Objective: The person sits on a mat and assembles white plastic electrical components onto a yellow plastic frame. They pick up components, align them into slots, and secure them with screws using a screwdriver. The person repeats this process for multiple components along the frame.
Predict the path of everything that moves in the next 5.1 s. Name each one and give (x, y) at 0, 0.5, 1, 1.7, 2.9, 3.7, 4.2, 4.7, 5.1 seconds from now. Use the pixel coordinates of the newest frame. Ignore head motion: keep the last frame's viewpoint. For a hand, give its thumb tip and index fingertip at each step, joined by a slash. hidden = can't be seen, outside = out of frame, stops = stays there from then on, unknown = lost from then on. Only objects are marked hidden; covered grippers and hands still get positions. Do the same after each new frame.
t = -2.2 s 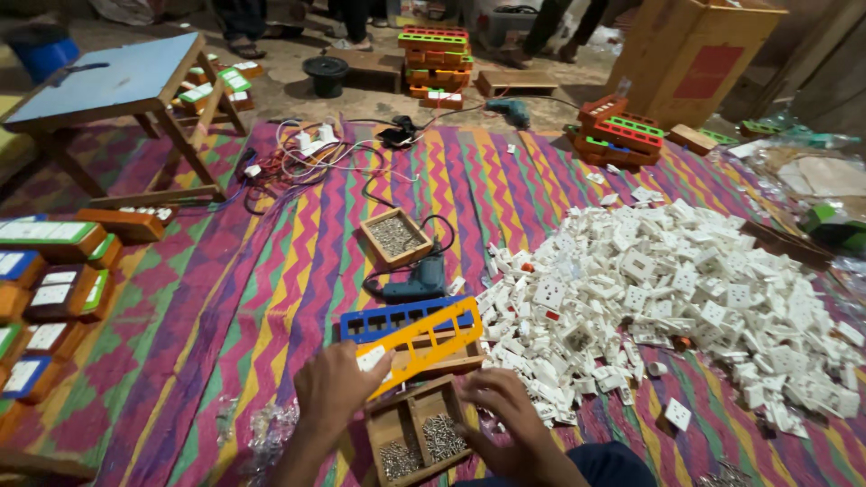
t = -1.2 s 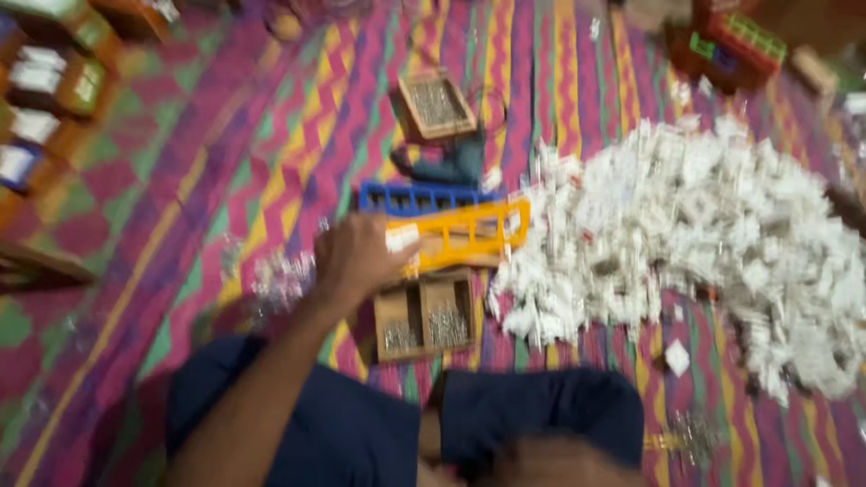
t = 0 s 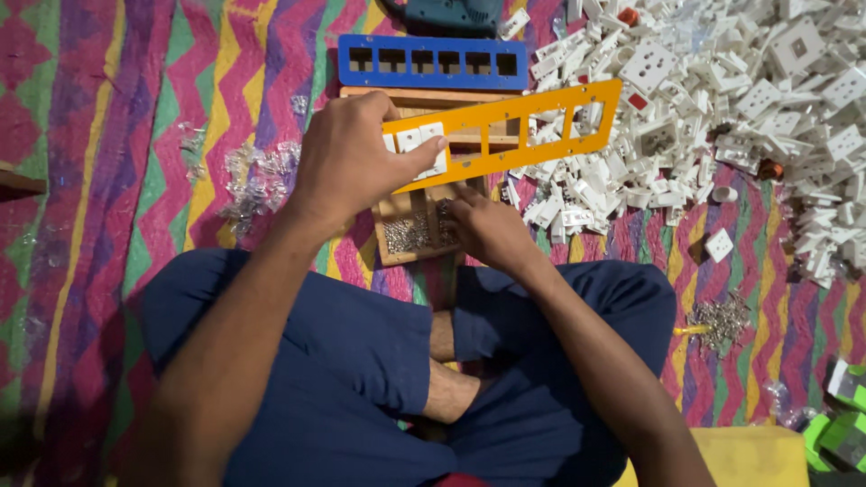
yellow plastic frame with white switches: (490, 137) (481, 156) (509, 183) (525, 186) (358, 65) (415, 104) (486, 123) (500, 125) (497, 127)
left hand: (438, 145)/(393, 122) (446, 163)/(405, 146) (468, 196)/(438, 171) (477, 194)/(455, 172) (353, 84)/(393, 133) (408, 162)/(449, 206) (479, 185)/(493, 232) (480, 191)/(497, 232) (475, 192)/(501, 229)
right hand: (452, 228)/(454, 215) (489, 189)/(485, 179) (486, 193)/(484, 188) (489, 194)/(496, 184) (407, 240)/(417, 234) (495, 203)/(496, 200) (535, 205)/(533, 196) (509, 216)/(514, 204) (510, 212)/(512, 203)

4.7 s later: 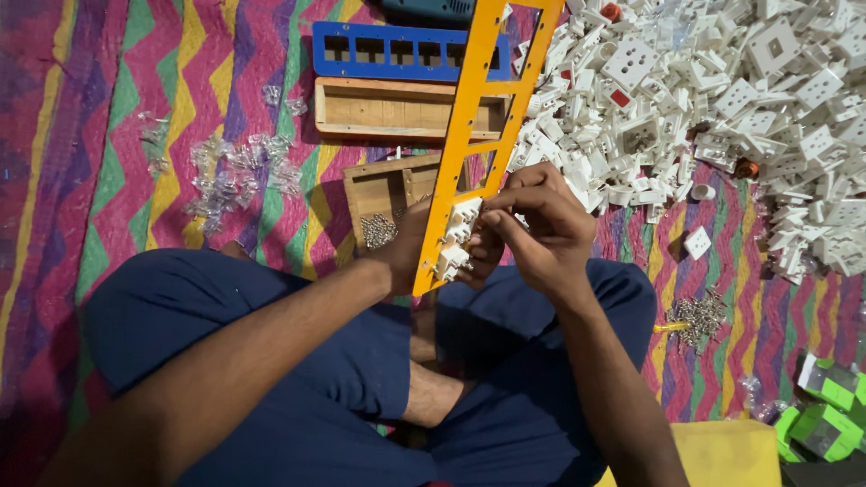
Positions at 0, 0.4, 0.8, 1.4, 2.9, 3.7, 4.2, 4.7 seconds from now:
right hand: (491, 214)/(496, 201) (492, 209)/(494, 200) (487, 215)/(492, 203) (486, 222)/(498, 214) (485, 229)/(502, 214) (506, 220)/(515, 205) (488, 228)/(497, 213) (489, 229)/(495, 214)

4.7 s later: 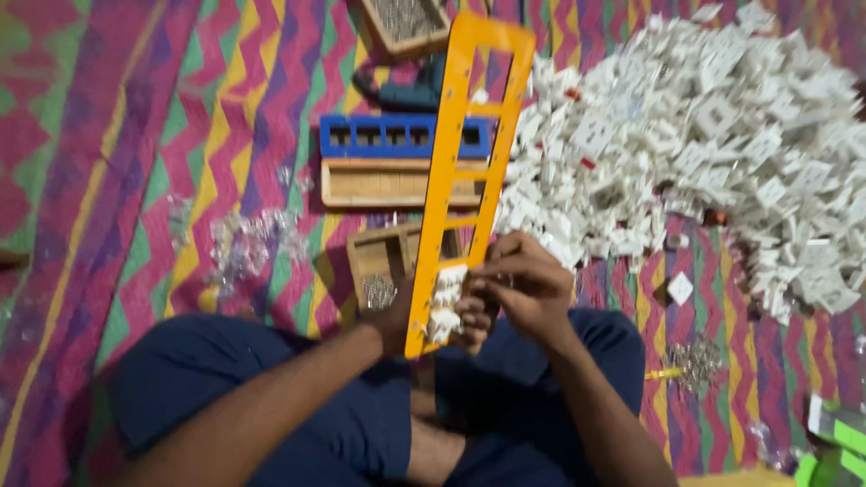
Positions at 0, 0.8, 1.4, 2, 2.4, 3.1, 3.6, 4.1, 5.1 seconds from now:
yellow plastic frame with white switches: (465, 187) (450, 215) (456, 215) (458, 219) (461, 220) (456, 192) (448, 186) (500, 199) (520, 210)
left hand: (450, 259)/(471, 292) (445, 262)/(466, 300) (451, 261)/(470, 300) (456, 263)/(467, 306) (456, 264)/(464, 309) (453, 259)/(462, 314) (471, 267)/(457, 305) (454, 247)/(478, 259) (448, 274)/(462, 258)
right hand: (478, 282)/(481, 269) (468, 289)/(475, 281) (471, 290)/(476, 277) (467, 292)/(481, 289) (469, 294)/(474, 287) (512, 297)/(483, 281) (554, 300)/(482, 286) (461, 331)/(482, 261) (476, 327)/(476, 252)

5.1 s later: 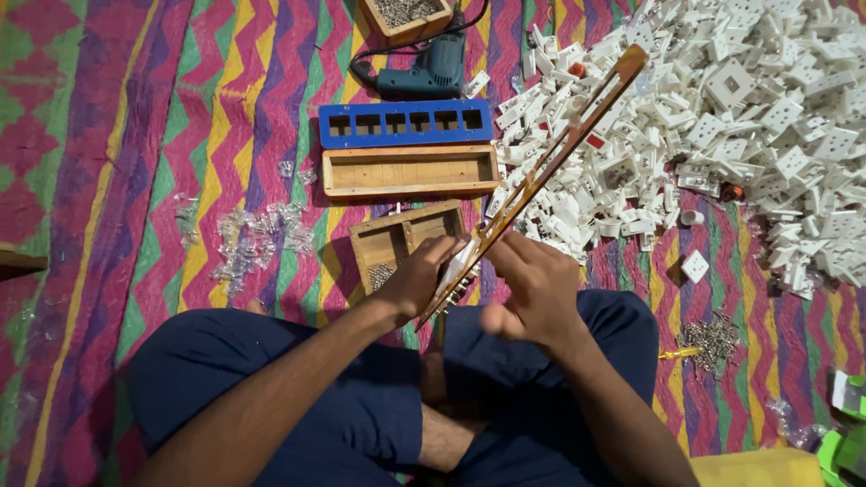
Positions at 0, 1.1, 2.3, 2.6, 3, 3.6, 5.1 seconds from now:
yellow plastic frame with white switches: (525, 193) (495, 209) (487, 195) (484, 192) (492, 192) (492, 178) (404, 126)
left hand: (454, 261)/(468, 244) (448, 235)/(467, 260) (447, 219)/(467, 263) (441, 224)/(466, 261) (447, 229)/(466, 258) (454, 230)/(473, 275) (374, 156)/(392, 198)
right hand: (478, 315)/(478, 238) (476, 290)/(480, 271) (478, 253)/(478, 244) (482, 256)/(483, 246) (487, 262)/(488, 245) (479, 284)/(482, 273) (452, 269)/(445, 254)

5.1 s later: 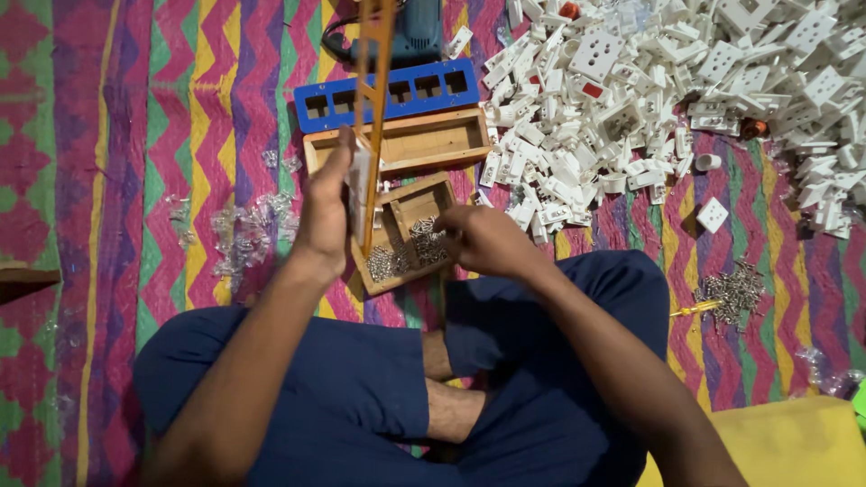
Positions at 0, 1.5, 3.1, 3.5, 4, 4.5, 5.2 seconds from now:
yellow plastic frame with white switches: (372, 101) (490, 118) (394, 126) (372, 108) (342, 120) (355, 119) (410, 113)
left hand: (343, 138)/(371, 179) (440, 189)/(405, 192) (376, 156)/(390, 176) (356, 151)/(376, 169) (327, 153)/(365, 152) (325, 151)/(367, 157) (374, 179)/(417, 174)
right hand: (446, 245)/(438, 230) (451, 203)/(462, 194) (384, 279)/(387, 263) (384, 275)/(389, 245) unknown

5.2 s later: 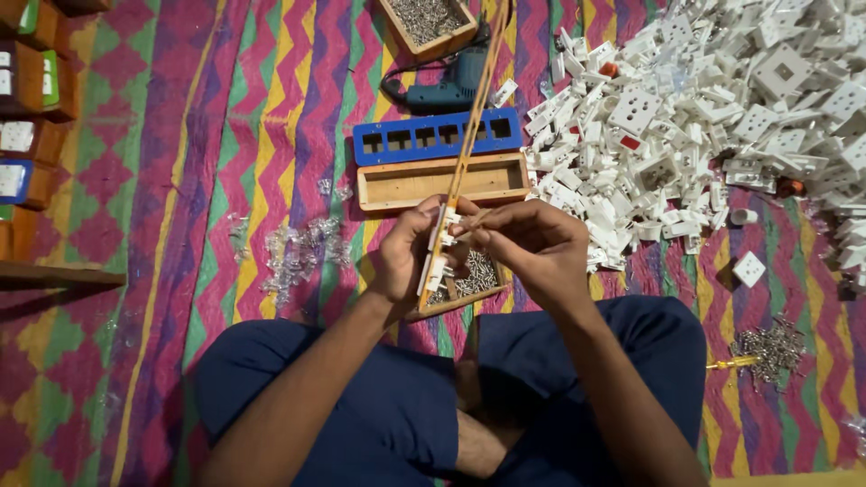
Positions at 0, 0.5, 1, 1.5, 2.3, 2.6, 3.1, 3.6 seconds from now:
yellow plastic frame with white switches: (464, 156) (473, 160) (477, 159) (482, 167) (495, 173) (495, 175) (464, 172) (482, 188)
left hand: (426, 212)/(466, 210) (444, 222)/(467, 219) (444, 228)/(461, 233) (451, 226)/(472, 231) (463, 227)/(478, 233) (462, 228)/(476, 236) (449, 216)/(476, 225) (468, 221)/(490, 238)
right hand: (488, 233)/(489, 221) (476, 243)/(480, 224) (476, 241)/(479, 229) (475, 244)/(484, 229) (478, 248)/(493, 233) (478, 247)/(493, 232) (488, 252)/(473, 216) (506, 235)/(495, 208)

